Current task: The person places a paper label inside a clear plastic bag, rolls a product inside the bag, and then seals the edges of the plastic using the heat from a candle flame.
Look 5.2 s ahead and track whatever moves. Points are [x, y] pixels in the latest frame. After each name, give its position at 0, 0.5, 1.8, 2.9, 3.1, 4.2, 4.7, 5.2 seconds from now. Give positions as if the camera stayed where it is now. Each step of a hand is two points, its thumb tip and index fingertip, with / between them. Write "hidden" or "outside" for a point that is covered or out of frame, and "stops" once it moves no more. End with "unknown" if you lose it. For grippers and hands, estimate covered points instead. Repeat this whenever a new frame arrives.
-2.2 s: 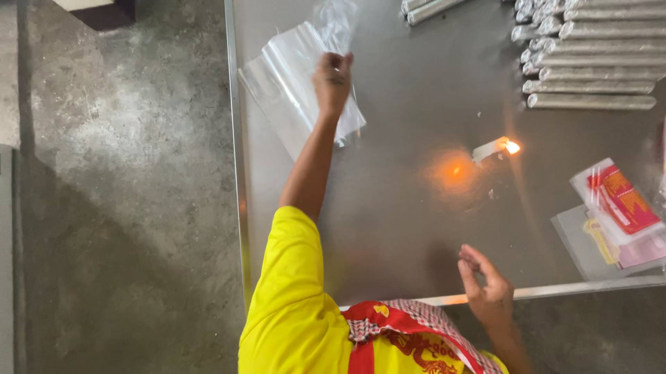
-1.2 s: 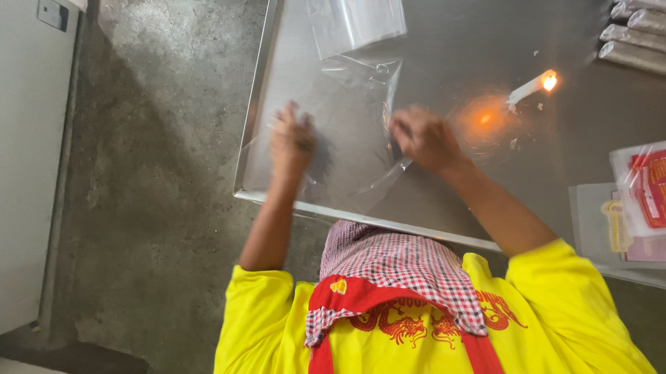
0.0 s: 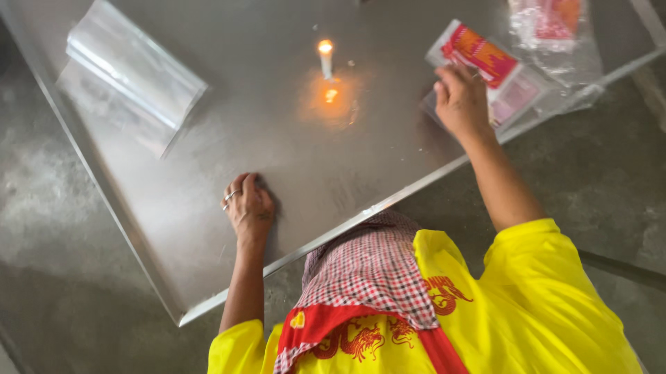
clear plastic wrapper: [328, 171] [328, 171] [328, 171] [328, 171] [328, 171] [350, 181] [357, 167] [356, 172]
red and yellow printed label: [505, 102] [475, 104] [315, 158] [339, 143] stops
foil-wrapped roll: [189, 110] [189, 110] hidden outside outside [263, 203] [274, 218] [247, 215]
left hand: [258, 190]/[254, 175] [249, 181]/[246, 174] [226, 197]/[221, 191] [222, 204]/[217, 200] [222, 201]/[217, 198] [268, 216]/[271, 219] [335, 197]/[337, 178] [336, 191]/[336, 179]
right hand: [433, 90]/[431, 78] [478, 53]/[477, 51] [354, 152]/[347, 136] outside [467, 15]/outside [385, 163]/[379, 157] [384, 151]/[382, 150] [371, 191]/[353, 175]

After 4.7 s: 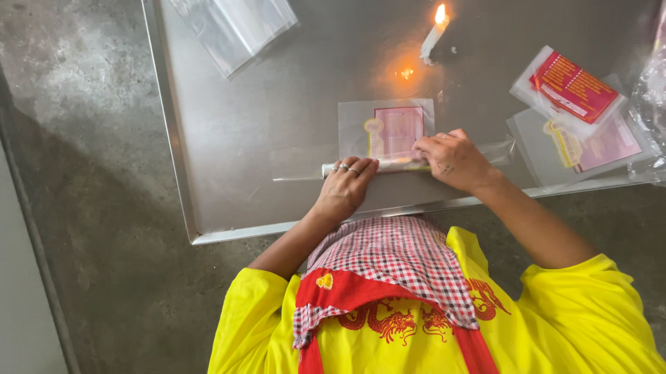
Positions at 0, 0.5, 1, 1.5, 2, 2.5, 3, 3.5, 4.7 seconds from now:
clear plastic wrapper: [390, 161] [388, 165] [391, 171] [392, 153] [392, 133] [390, 111] [397, 127] [404, 129] [372, 123]
red and yellow printed label: [390, 133] [390, 133] [390, 133] [391, 127] [394, 127] [391, 112] [400, 128] [405, 132] [385, 166]
foil-wrapped roll: [387, 165] [384, 167] [389, 170] [387, 153] [391, 133] [391, 112] [399, 128] [402, 131] [373, 144]
left hand: [366, 180]/[375, 163] [368, 175]/[373, 164] [373, 183]/[366, 165] [368, 146]/[358, 134] [366, 144]/[365, 121] [361, 119]/[368, 100] [374, 132]/[373, 123] [377, 130]/[377, 124] [289, 69]/[378, 58]
right hand: [429, 153]/[426, 152] [403, 187]/[393, 165] [408, 182]/[409, 160] [408, 164]/[410, 148] [419, 141]/[417, 122] [419, 118]/[413, 95] [426, 130]/[425, 120] [422, 142]/[431, 118] [401, 175]/[373, 173]

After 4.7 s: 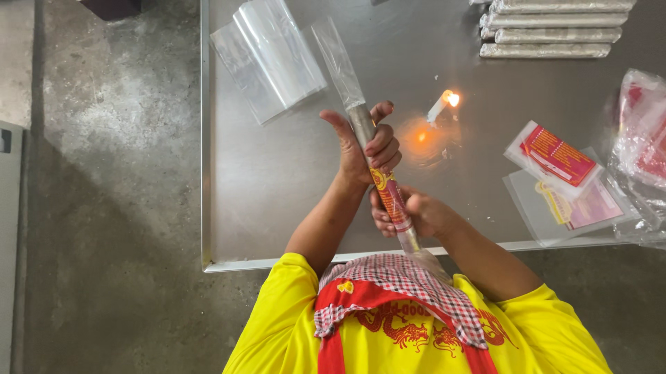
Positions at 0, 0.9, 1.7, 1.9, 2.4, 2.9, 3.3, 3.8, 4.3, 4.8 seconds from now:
clear plastic wrapper: [379, 171] [372, 161] [488, 130] [479, 132] [471, 138] [427, 166] [423, 163] [491, 144] [474, 117] [460, 102]
red and yellow printed label: [390, 199] [386, 191] [484, 141] [474, 146] [466, 164] [430, 207] [423, 204] [486, 167] [471, 129] [458, 111]
foil-wrapped roll: [382, 179] [376, 171] [488, 130] [478, 134] [470, 140] [428, 175] [422, 174] [491, 144] [474, 117] [460, 102]
left hand: [318, 115]/[389, 111] [296, 98]/[411, 123] [403, 135]/[412, 135] [421, 132]/[427, 131] [459, 137]/[465, 129] [394, 104]/[464, 131] [382, 96]/[460, 139] [381, 115]/[422, 113] [377, 134]/[390, 133] [380, 131]/[389, 130]
right hand: [405, 205]/[380, 205] [379, 209]/[383, 208] [461, 151]/[473, 153] [453, 155]/[465, 161] [457, 195]/[454, 165] [435, 251]/[424, 230] [428, 230]/[412, 214] [462, 186]/[468, 186] [450, 146]/[458, 144] [436, 133]/[442, 131]

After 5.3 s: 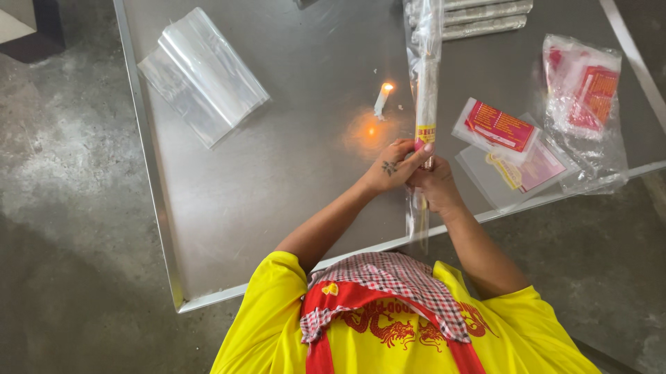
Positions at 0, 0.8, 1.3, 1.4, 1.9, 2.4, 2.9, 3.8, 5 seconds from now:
clear plastic wrapper: [425, 127] [400, 113] [397, 181] [398, 181] [408, 152] [412, 113] [405, 83] [358, 128] [418, 138]
red and yellow printed label: [425, 139] [402, 126] [406, 202] [406, 204] [411, 177] [415, 137] [407, 101] [367, 151] [416, 130]
foil-wrapped roll: [425, 129] [401, 115] [400, 188] [402, 188] [409, 160] [412, 111] [405, 79] [359, 129] [421, 148]
left hand: [430, 148]/[427, 154] [330, 123]/[347, 136] [331, 116]/[349, 93] [330, 109]/[357, 79] [361, 105]/[407, 91] [415, 95]/[418, 89] [309, 103]/[318, 104] [329, 100]/[370, 121] [356, 147]/[359, 145]
right hand: [407, 170]/[407, 163] [388, 150]/[397, 148] [399, 232]/[407, 228] [397, 237]/[406, 231] [397, 210]/[402, 201] [403, 193]/[406, 184] [398, 148]/[406, 143] [362, 197]/[367, 169] [419, 159]/[419, 150]

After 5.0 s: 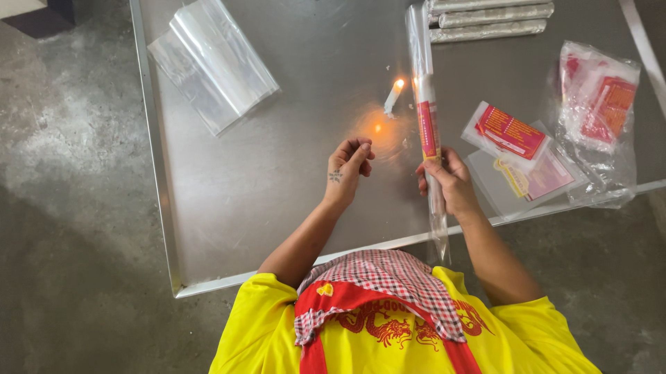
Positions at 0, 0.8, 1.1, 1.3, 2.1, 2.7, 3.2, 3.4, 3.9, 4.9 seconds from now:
clear plastic wrapper: [429, 140] [412, 109] [410, 115] [414, 156] [400, 183] [372, 187] [385, 178] [414, 210] [429, 197] [432, 186]
red and yellow printed label: [428, 132] [410, 95] [407, 105] [410, 145] [404, 183] [362, 187] [380, 176] [406, 204] [422, 189] [426, 176]
foil-wrapped roll: [431, 151] [414, 114] [411, 122] [417, 164] [412, 186] [377, 188] [390, 181] [419, 213] [432, 202] [435, 191]
left hand: [365, 145]/[369, 144] [343, 138]/[348, 136] [343, 137]/[349, 136] [342, 126]/[349, 126] [347, 159]/[343, 155] [296, 174]/[295, 179] [312, 142]/[312, 161] [353, 152]/[347, 158] [388, 128]/[389, 138] [386, 118]/[388, 127]
right hand: [429, 162]/[429, 153] [417, 118]/[413, 119] [414, 132]/[410, 129] [423, 171]/[416, 169] [424, 208]/[428, 174] [439, 220]/[448, 177] [421, 215]/[439, 189] [430, 228]/[430, 225] [459, 213]/[441, 217] [440, 221]/[441, 207]

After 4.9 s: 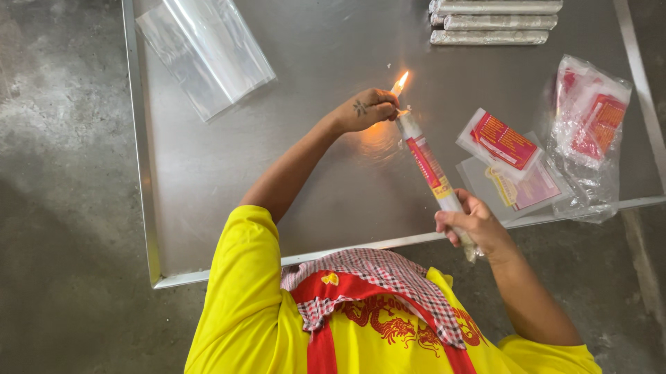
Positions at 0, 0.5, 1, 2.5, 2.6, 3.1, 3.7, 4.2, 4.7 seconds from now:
clear plastic wrapper: [434, 179] [444, 158] [437, 158] [423, 181] [438, 182] [396, 147] [441, 209] [459, 181] [434, 173]
red and yellow printed label: [429, 168] [437, 144] [430, 143] [423, 181] [435, 181] [394, 150] [459, 223] [478, 178] [446, 180]
foil-wrapped roll: [437, 184] [446, 163] [439, 161] [423, 181] [440, 182] [396, 147] [444, 211] [462, 180] [437, 175]
left hand: [393, 107]/[394, 117] [388, 67]/[394, 63] [394, 62]/[397, 57] [413, 196]/[415, 195] [411, 195]/[412, 191] [405, 164]/[395, 138] [386, 168]/[411, 161] [389, 183]/[387, 197] [386, 138]/[378, 152]
right hand: [440, 214]/[441, 201] [470, 175]/[454, 173] [460, 172]/[436, 178] [447, 201]/[445, 193] [459, 192]/[457, 184] [393, 206]/[390, 187] [472, 248]/[457, 243] [460, 186]/[473, 159] [444, 193]/[444, 176]

